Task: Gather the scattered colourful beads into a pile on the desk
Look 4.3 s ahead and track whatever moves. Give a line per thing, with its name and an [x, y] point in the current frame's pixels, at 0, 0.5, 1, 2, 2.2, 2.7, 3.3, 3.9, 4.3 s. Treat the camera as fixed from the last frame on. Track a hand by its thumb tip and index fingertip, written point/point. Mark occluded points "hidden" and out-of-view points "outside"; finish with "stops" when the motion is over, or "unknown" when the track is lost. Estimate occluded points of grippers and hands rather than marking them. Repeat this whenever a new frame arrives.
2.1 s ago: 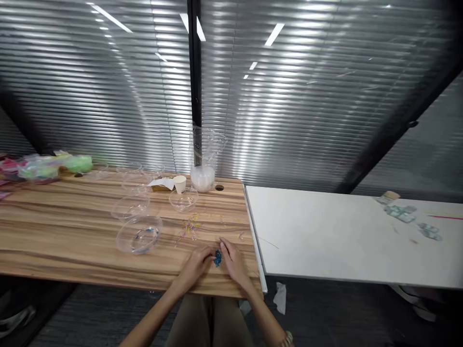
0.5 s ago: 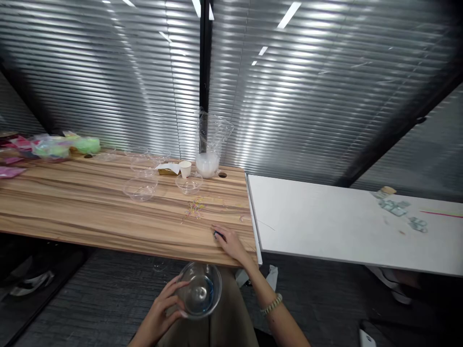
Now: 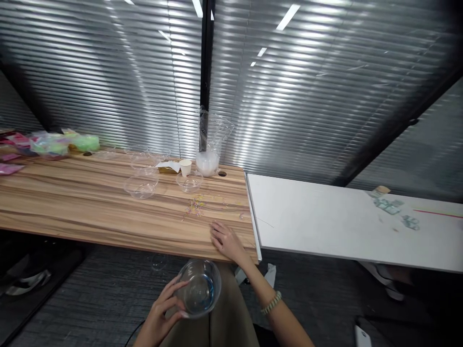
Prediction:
clear plastic bowl: [198, 287] [204, 291] [204, 290] [205, 286] [204, 288] [201, 286] [134, 249] [65, 185] [58, 175]
pile of blue beads: [218, 232] [219, 232] [219, 233] [217, 236] [208, 252] [200, 295] [139, 257] [72, 189] [60, 181]
left hand: [186, 313]/[182, 314] [195, 316]/[192, 317] [194, 315]/[191, 315] [190, 300]/[189, 301] [190, 299]/[189, 301] [188, 302]/[187, 304] [120, 278]/[120, 275] [95, 189]/[83, 187] [147, 195]/[146, 198]
right hand: [213, 238]/[207, 233] [216, 234]/[213, 227] [215, 233]/[215, 219] [221, 229]/[211, 227] [212, 249]/[201, 245] [225, 232]/[212, 237] [223, 237]/[214, 241] stops

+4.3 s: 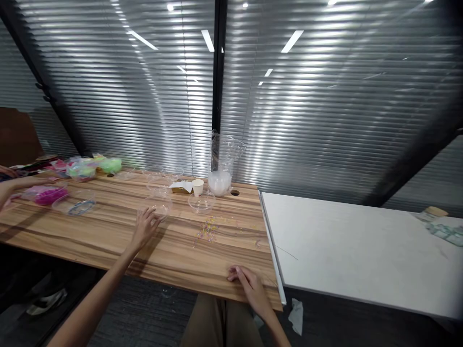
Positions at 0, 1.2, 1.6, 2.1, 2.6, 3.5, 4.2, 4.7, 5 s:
clear plastic bowl: [154, 209] [232, 264] [255, 220] [238, 204] [223, 201] stops
small colourful beads: [210, 227] [210, 227] [215, 226] [217, 228] [221, 228] [225, 232] stops
left hand: [161, 217]/[159, 220] [198, 256]/[192, 233] [217, 232]/[212, 218] [223, 225]/[221, 213] [225, 223]/[224, 211] [224, 236]/[229, 223] [226, 244]/[229, 225] [224, 242]/[229, 223] [225, 235]/[227, 218]
right hand: [238, 267]/[228, 276] [250, 268]/[246, 259] [274, 228]/[272, 223] [250, 200]/[248, 207] [250, 206]/[247, 209] [238, 218]/[239, 210] [236, 216]/[239, 211] [236, 216]/[236, 214] [227, 221]/[227, 214]

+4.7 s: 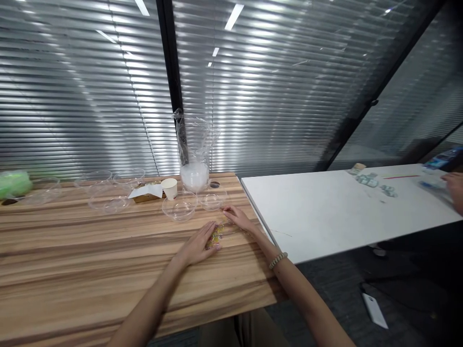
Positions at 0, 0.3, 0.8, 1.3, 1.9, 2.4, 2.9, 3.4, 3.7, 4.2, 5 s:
small colourful beads: [217, 235] [216, 237] [216, 238] [208, 243] [214, 244] [212, 244] [210, 240] [210, 240] [210, 240] [210, 242] [202, 247]
left hand: [219, 247]/[218, 224] [218, 239]/[214, 218] [210, 230]/[212, 221] [202, 222]/[205, 215] [211, 241]/[215, 226] [207, 251]/[212, 231] [206, 253]/[211, 232] unknown
right hand: [224, 213]/[223, 210] [216, 221]/[213, 214] [228, 228]/[227, 218] [214, 219]/[207, 213] [215, 226]/[208, 222] [214, 239]/[210, 225] [213, 240]/[211, 225] [217, 237]/[212, 224] [217, 233]/[212, 223] [218, 231]/[212, 222] [210, 230]/[204, 225]

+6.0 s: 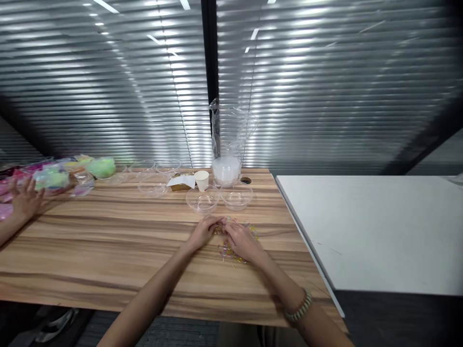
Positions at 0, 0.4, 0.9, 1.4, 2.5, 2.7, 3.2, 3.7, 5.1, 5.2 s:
left hand: [217, 224]/[224, 219] [216, 224]/[221, 221] [216, 226]/[218, 218] [219, 226]/[219, 216] [216, 225]/[221, 215] [214, 223]/[219, 215] [219, 228]/[226, 218] [218, 226]/[223, 217] [223, 234]/[229, 220] [222, 232]/[228, 220]

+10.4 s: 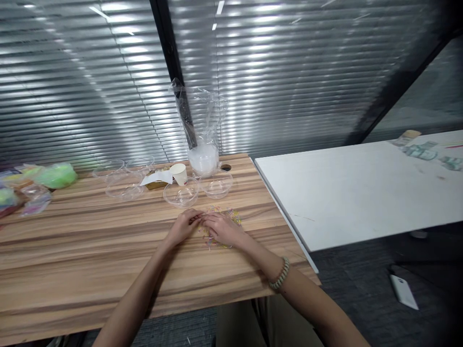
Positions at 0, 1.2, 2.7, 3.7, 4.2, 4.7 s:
small colourful beads: [216, 234] [216, 234] [216, 234] [217, 233] [217, 233] [221, 220]
right hand: [208, 228]/[202, 228] [208, 228]/[202, 227] [209, 229]/[202, 228] [209, 229]/[200, 226] [213, 224]/[199, 212] [205, 233]/[200, 232]

